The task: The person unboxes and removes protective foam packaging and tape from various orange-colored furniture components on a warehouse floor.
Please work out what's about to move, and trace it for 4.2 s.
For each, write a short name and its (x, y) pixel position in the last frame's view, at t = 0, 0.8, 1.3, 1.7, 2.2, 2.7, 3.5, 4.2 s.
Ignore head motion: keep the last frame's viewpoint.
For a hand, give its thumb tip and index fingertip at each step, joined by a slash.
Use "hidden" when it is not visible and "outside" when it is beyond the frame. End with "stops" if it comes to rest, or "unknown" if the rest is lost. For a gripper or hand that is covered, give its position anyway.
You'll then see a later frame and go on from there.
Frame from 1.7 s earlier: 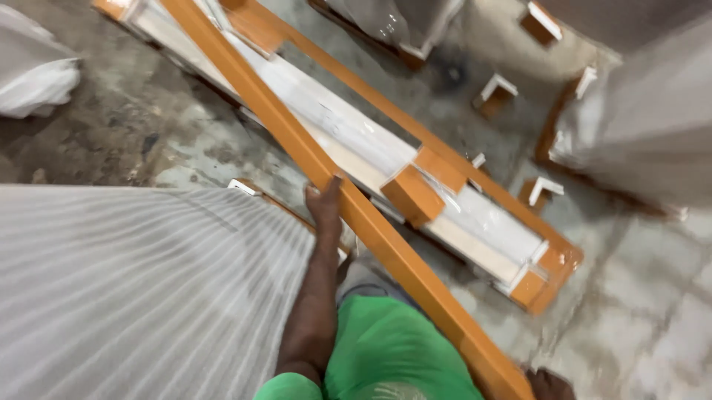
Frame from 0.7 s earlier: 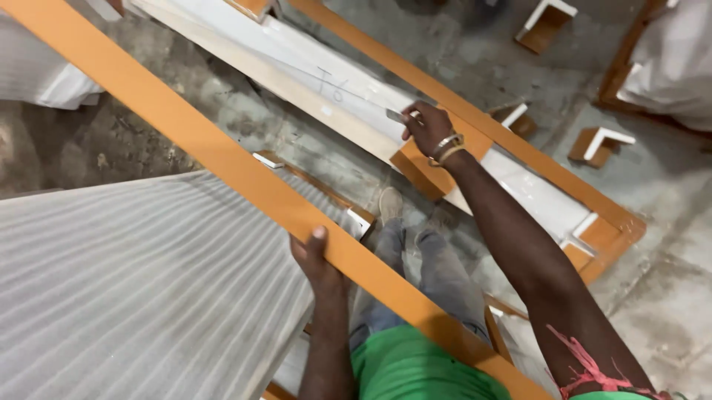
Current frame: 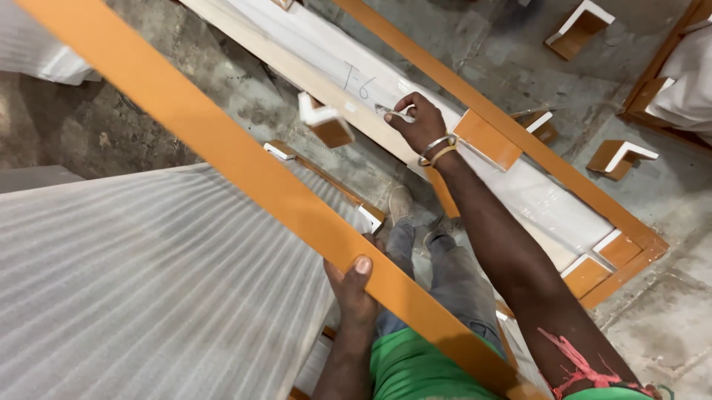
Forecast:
long orange cardboard edge strip: (267, 187) (258, 174) (248, 176) (246, 187) (226, 191) (217, 207) (214, 198) (209, 203)
small metal cutter blade: (385, 110) (405, 121) (409, 115) (377, 147) (380, 133) (383, 118) (373, 141) (366, 116)
left hand: (363, 261)/(358, 234) (358, 252)/(351, 231) (358, 257)/(351, 235) (354, 268)/(349, 241) (360, 291)/(362, 267) (337, 279)/(338, 253) (340, 284)/(340, 256) (335, 287)/(338, 259)
right hand: (389, 116)/(401, 110) (412, 123)/(417, 130) (416, 123)/(420, 120) (385, 147)/(386, 147) (335, 165)/(338, 168) (388, 129)/(389, 129) (375, 149)/(382, 151) (369, 123)/(373, 124)

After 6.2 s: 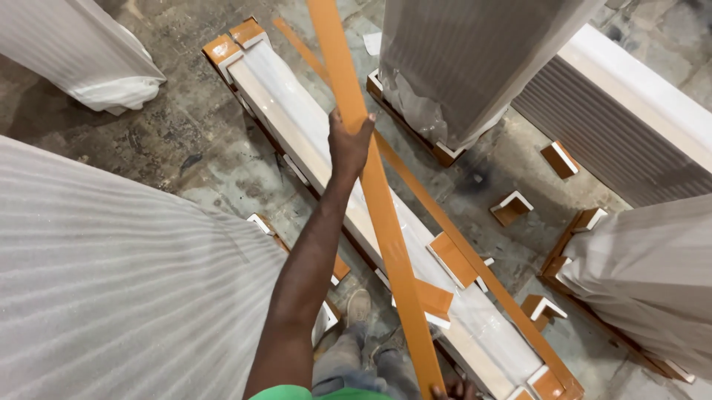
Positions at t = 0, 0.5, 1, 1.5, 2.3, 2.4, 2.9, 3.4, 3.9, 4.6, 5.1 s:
long orange cardboard edge strip: (369, 167) (373, 161) (325, 102) (325, 102) (325, 102) (325, 102) (325, 102) hidden hidden hidden hidden
long orange cardboard edge strip: (406, 178) (406, 178) (406, 178) (406, 178) (406, 178) (406, 178) (406, 178) (421, 213) (405, 236) (404, 249) (409, 251)
small metal cutter blade: hidden hidden hidden hidden hidden outside hidden hidden hidden hidden (577, 388)
left hand: (372, 122)/(351, 118) (392, 185)/(372, 177) (271, 185)/(262, 181) (363, 315)/(357, 315) (415, 360)/(408, 353) (418, 359)/(413, 353) (487, 343)/(474, 338) (541, 357)/(556, 343) (523, 336)/(532, 334) (534, 342)/(539, 341) (542, 345)/(546, 343)

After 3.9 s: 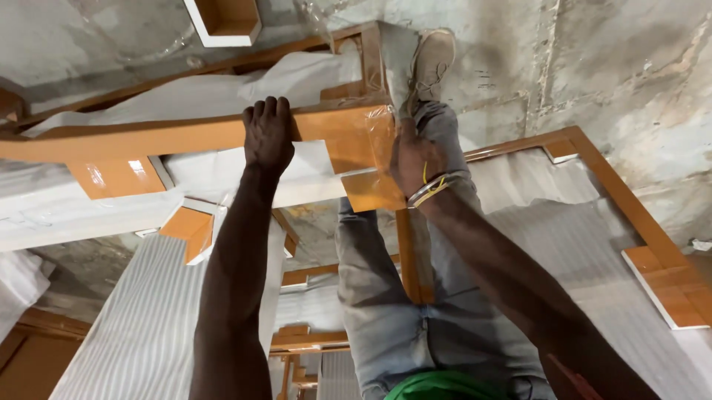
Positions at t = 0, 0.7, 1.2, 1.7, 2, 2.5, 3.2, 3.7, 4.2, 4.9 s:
long orange cardboard edge strip: (133, 139) (152, 155) (153, 156) (155, 157) (157, 155) (159, 151) (164, 141) (171, 140) (166, 144) (182, 100)
small metal cutter blade: hidden hidden (397, 92) (397, 94) (393, 105) (408, 125) hidden hidden hidden hidden
left hand: (277, 131)/(283, 108) (283, 135)/(289, 120) (291, 127)/(295, 111) (292, 127)/(295, 112) (292, 130)/(294, 111) (309, 126)/(315, 103) (300, 130)/(313, 101) (306, 124)/(314, 99) (303, 130)/(314, 105) (291, 99)/(298, 86)
right hand: (393, 145)/(402, 128) (404, 143)/(405, 112) (398, 89)/(405, 106) (398, 91)/(403, 105) (397, 105)/(410, 121) (407, 125)/(424, 143) (380, 110)/(373, 104) (408, 107)/(408, 98) (439, 120)/(439, 117) (356, 134)/(384, 89)

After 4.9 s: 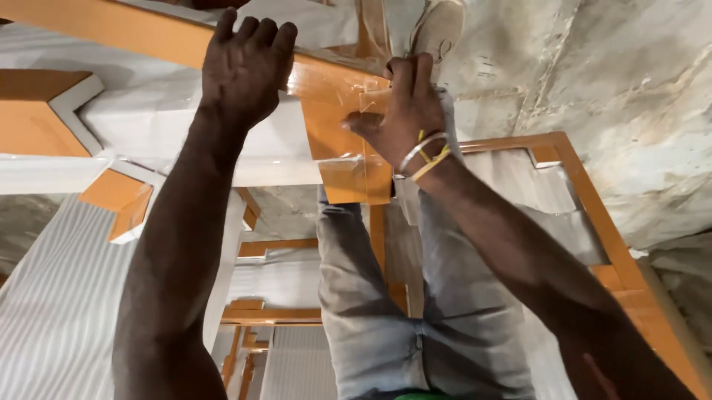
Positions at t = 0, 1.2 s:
long orange cardboard edge strip: (122, 29) outside
left hand: (270, 56)/(280, 40) (103, 172)/(106, 164)
right hand: (351, 117)/(395, 65) (380, 133)/(416, 104)

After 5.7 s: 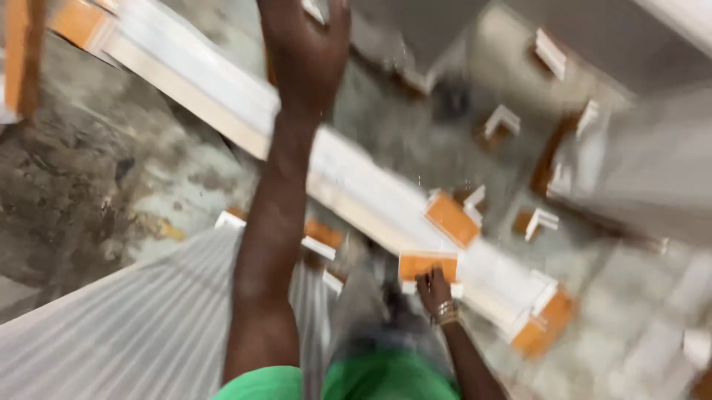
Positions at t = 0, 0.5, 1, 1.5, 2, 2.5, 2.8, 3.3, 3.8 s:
orange foam-lined corner protector: (428, 270) (428, 270) (434, 278) (418, 286) (414, 301) (389, 280) (328, 282) (344, 308) (232, 282)
orange foam-lined corner protector: (453, 218) (453, 218) (451, 226) (486, 234) (456, 254) (450, 251) (492, 244) (477, 266) (391, 272)
left hand: (365, 47)/(350, 28) (384, 297)/(378, 297) (412, 286)/(407, 285) (400, 309)/(392, 304) (399, 328)/(388, 324) (371, 312)/(372, 306) (315, 315)/(323, 310) (330, 325)/(336, 321) (244, 293)/(248, 299)
right hand: (421, 278)/(431, 281) (441, 262)/(462, 251) (451, 251)/(467, 236) (470, 264)/(504, 247) (423, 259)/(456, 239) (441, 251)/(467, 223) (473, 257)/(518, 241) (465, 281)/(529, 260) (400, 273)/(429, 257)

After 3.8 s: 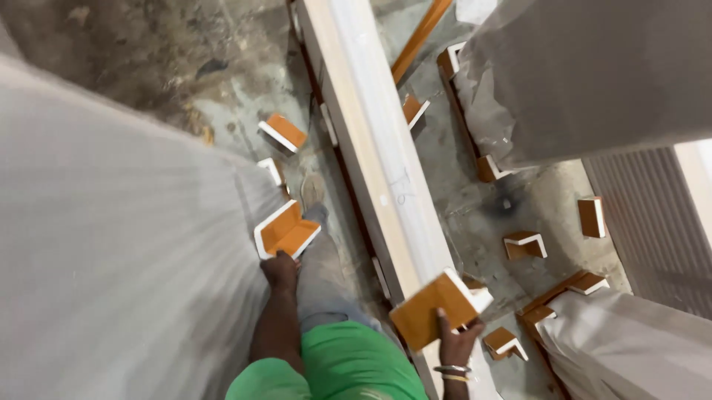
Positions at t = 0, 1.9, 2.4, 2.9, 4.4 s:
orange foam-lined corner protector: (286, 231) hidden hidden outside outside
orange foam-lined corner protector: (438, 310) (313, 66) outside outside outside
right hand: (440, 316)/(468, 319) outside outside outside outside

